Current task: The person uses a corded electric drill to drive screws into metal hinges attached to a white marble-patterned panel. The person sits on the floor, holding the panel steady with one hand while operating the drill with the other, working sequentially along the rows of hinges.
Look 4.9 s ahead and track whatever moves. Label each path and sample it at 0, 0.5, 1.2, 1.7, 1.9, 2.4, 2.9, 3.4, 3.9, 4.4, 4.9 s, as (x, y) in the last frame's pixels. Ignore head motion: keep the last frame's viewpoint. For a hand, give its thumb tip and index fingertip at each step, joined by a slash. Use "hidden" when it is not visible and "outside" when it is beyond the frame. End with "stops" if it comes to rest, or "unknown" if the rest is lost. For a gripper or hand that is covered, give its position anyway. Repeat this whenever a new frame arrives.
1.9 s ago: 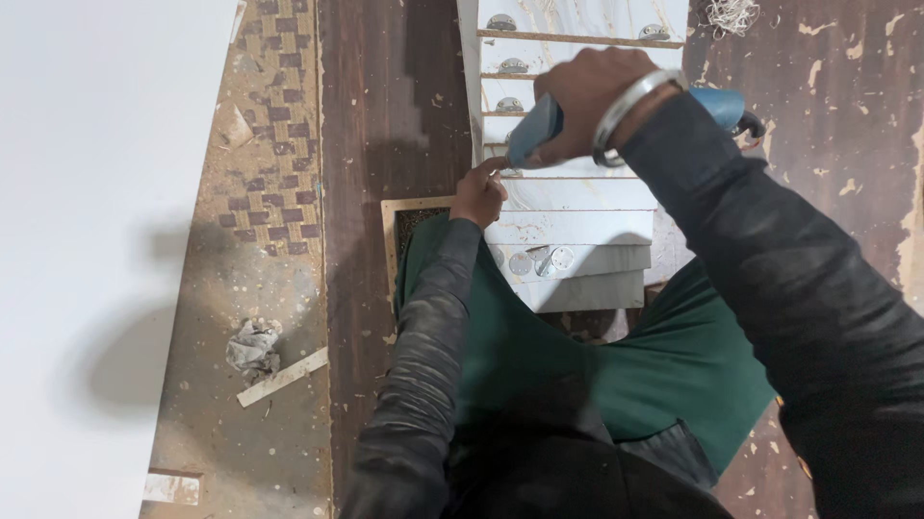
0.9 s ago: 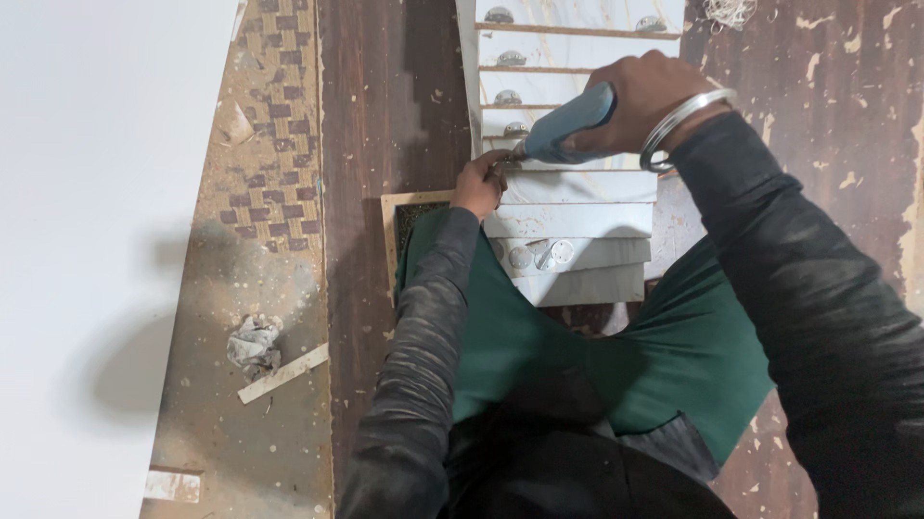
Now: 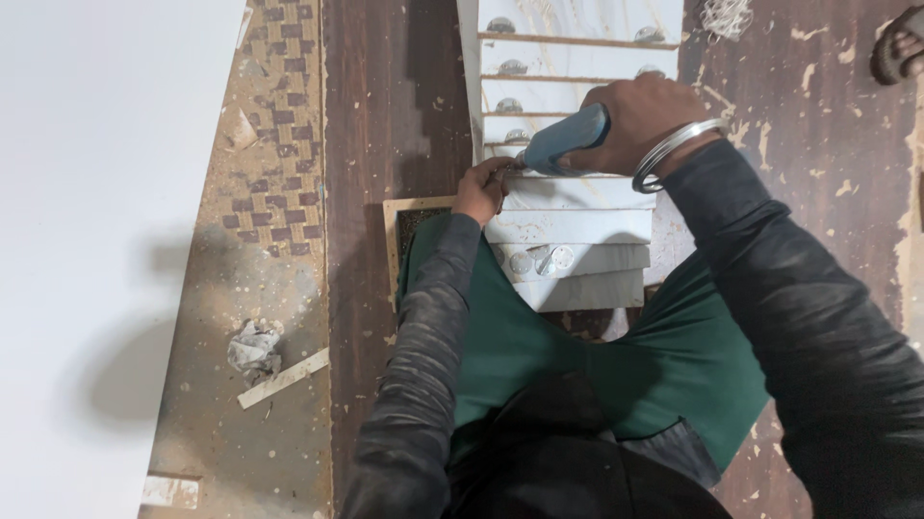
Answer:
blue corded electric drill: (566, 140) (565, 141) (540, 136) (599, 81) (618, 97) (633, 133) (621, 183) (612, 196) (609, 204) (615, 206) (644, 198)
left hand: (501, 171)/(512, 161) (497, 178)/(513, 164) (461, 153)/(477, 150) (443, 158)/(459, 156) (449, 160)/(464, 161) (481, 159)/(494, 164) (482, 151)/(489, 158) (481, 152)/(494, 158) (471, 153)/(480, 150) (471, 150)/(471, 143) (485, 138)/(489, 131)
right hand: (571, 166)/(604, 124) (569, 172)/(600, 125) (551, 164)/(570, 110) (546, 179)/(519, 143) (549, 173)/(536, 143) (565, 184)/(554, 154) (621, 215)/(643, 163) (614, 231)/(632, 178) (619, 229)/(624, 182) (639, 219)/(620, 207) (652, 222)/(647, 200)

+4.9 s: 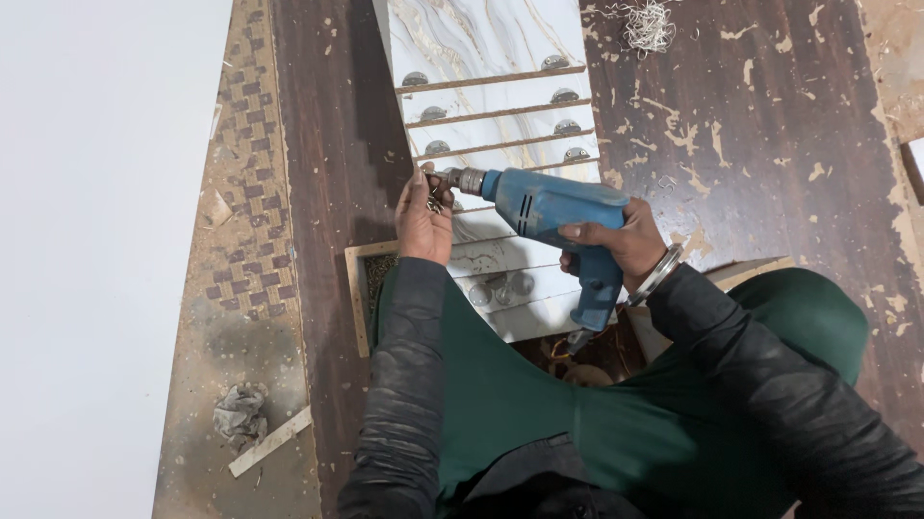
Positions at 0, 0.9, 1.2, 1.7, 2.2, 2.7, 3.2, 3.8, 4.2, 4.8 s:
blue corded electric drill: (560, 211) (642, 159) (663, 160) (682, 145) (720, 167) (688, 180) (673, 182) (664, 176) (642, 173) (661, 168)
metal hinge: (508, 287) (507, 278) (506, 245) (518, 242) (572, 187) stops
left hand: (418, 180)/(423, 173) (494, 273)/(492, 268) (492, 245)/(487, 241) (509, 246)/(505, 242) (564, 194)/(559, 193) (555, 194)/(559, 190) (558, 193)/(560, 192) (553, 199)/(560, 192) (565, 195)/(562, 194) (562, 197)/(558, 194)
right hand: (570, 232)/(567, 212) (653, 191)/(649, 149) (672, 187)/(672, 155) (686, 177)/(697, 139) (724, 205)/(749, 146) (694, 215)/(713, 155) (684, 220)/(693, 159) (674, 212)/(689, 146) (644, 204)/(664, 147) (666, 200)/(687, 138)

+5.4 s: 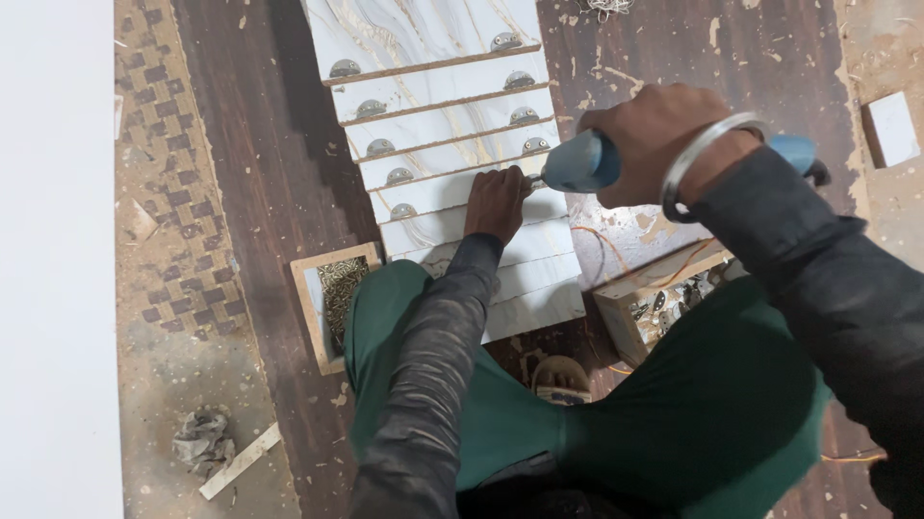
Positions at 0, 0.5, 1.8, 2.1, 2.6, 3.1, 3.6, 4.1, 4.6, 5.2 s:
blue corded electric drill: (583, 163) (575, 160) (632, 194) (637, 185) (634, 192) (631, 190) (641, 188) (623, 182) (594, 157) (535, 145)
left hand: (527, 186)/(521, 189) (527, 189)/(517, 187) (499, 168)/(492, 168) (491, 171)/(499, 161) (488, 151)/(502, 162) (492, 149)/(504, 157) (515, 161)/(520, 162) (506, 191)/(531, 178) (509, 194)/(527, 180) (483, 184)/(498, 176)
right hand: (606, 195)/(590, 135) (609, 191)/(576, 135) (640, 236)/(650, 167) (648, 226)/(660, 156) (645, 237)/(655, 164) (638, 233)/(650, 161) (654, 232)/(664, 160) (632, 218)/(649, 153) (594, 194)/(612, 131) (550, 182)/(541, 114)

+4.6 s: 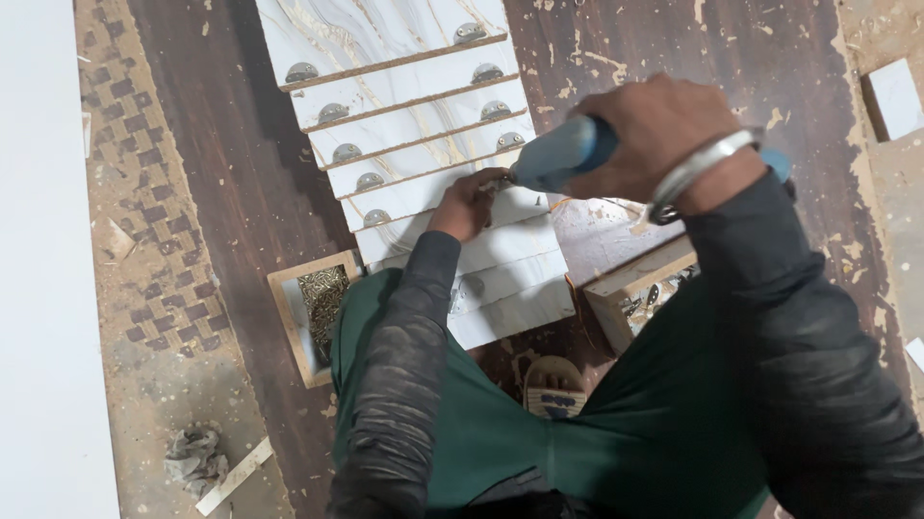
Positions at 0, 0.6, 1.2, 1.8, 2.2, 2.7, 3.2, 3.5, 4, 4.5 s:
blue corded electric drill: (563, 153) (501, 144) (498, 175) (510, 281) (468, 273) (475, 286) (464, 299) (476, 290) (510, 262) (838, 283)
handful of small screws: hidden hidden hidden hidden (398, 244) (403, 245) (385, 263) (388, 261) (381, 280) hidden
left hand: (488, 193)/(507, 177) (461, 183)/(476, 174) (433, 211)/(454, 218) (401, 231)/(416, 223) (383, 223)/(400, 222) (383, 213)/(407, 218) (364, 234)/(389, 236) (373, 237)/(391, 237) (377, 252)/(402, 262) (639, 329)/(630, 317)
right hand: (565, 193)/(581, 124) (518, 182)/(505, 110) (509, 210)/(510, 155) (518, 319)/(519, 251) (485, 317)/(486, 241) (482, 342)/(493, 251) (480, 346)/(472, 267) (490, 337)/(484, 259) (517, 300)/(524, 232) (777, 343)/(887, 266)

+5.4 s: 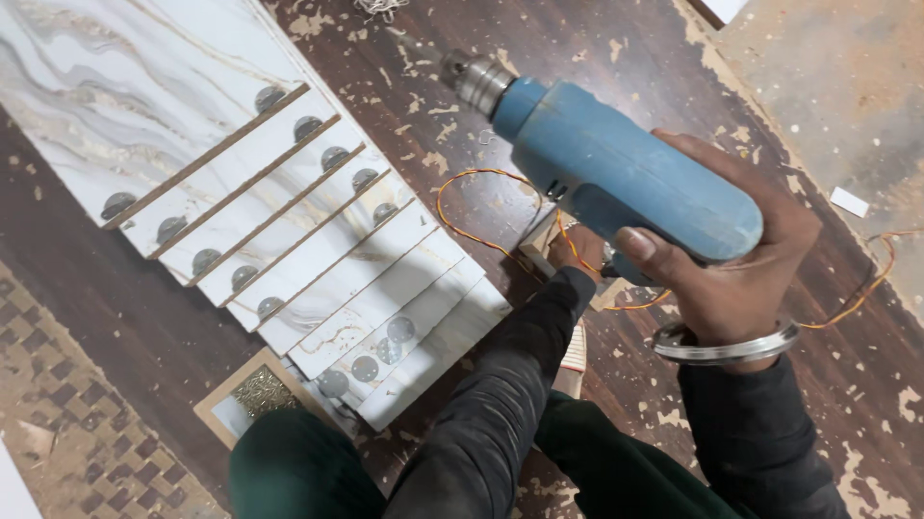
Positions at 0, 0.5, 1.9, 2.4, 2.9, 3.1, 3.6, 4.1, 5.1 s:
blue corded electric drill: (628, 173) (585, 185) (534, 301) (465, 305) (423, 310) (399, 308) (319, 325) (330, 316) (296, 344)
metal hinge: hidden (548, 282) hidden (341, 305) (327, 309) (314, 331) stops
metal hinge: hidden (547, 283) (474, 314) stops
metal hinge: hidden (545, 285) (393, 331) stops
left hand: (595, 232)/(592, 228) (539, 312)/(537, 304) (463, 336)/(455, 318) (348, 298)/(328, 302) (325, 318)/(312, 313) (310, 329)/(302, 322) (307, 344)/(288, 328) (307, 345)/(295, 327) (312, 336)/(301, 335)
right hand: (638, 226)/(675, 145) (583, 251)/(626, 157) (541, 359)/(556, 269) (478, 352)/(481, 269) (449, 354)/(432, 275) (429, 341)/(403, 271) (345, 361)/(309, 290) (356, 349)/(324, 285) (321, 376)/(280, 309)

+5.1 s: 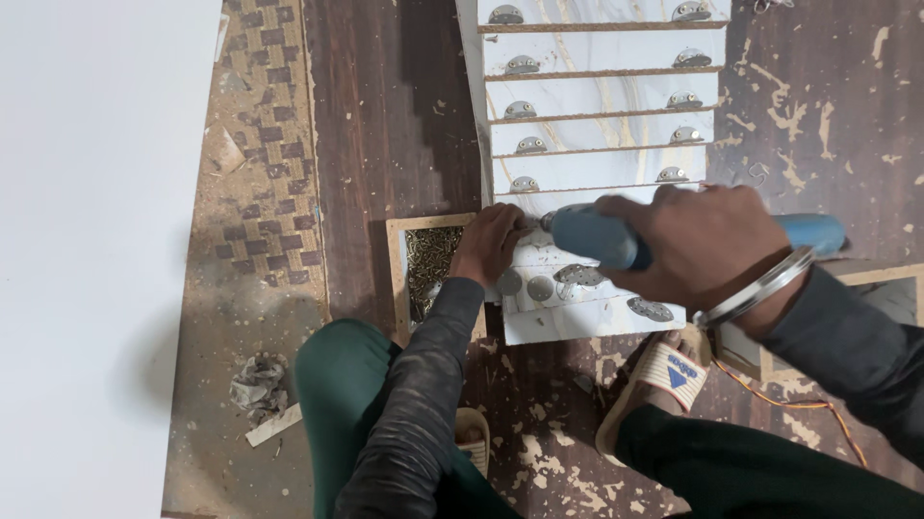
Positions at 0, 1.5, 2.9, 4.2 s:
blue corded electric drill: (599, 236) (579, 214) (639, 209) (604, 229)
left hand: (522, 232)/(515, 224) (530, 228)/(511, 227) (490, 179)/(498, 194) (516, 228)/(533, 206)
right hand: (607, 277)/(602, 198) (598, 239)/(581, 182) (653, 258)/(663, 177) (615, 271)/(623, 196)

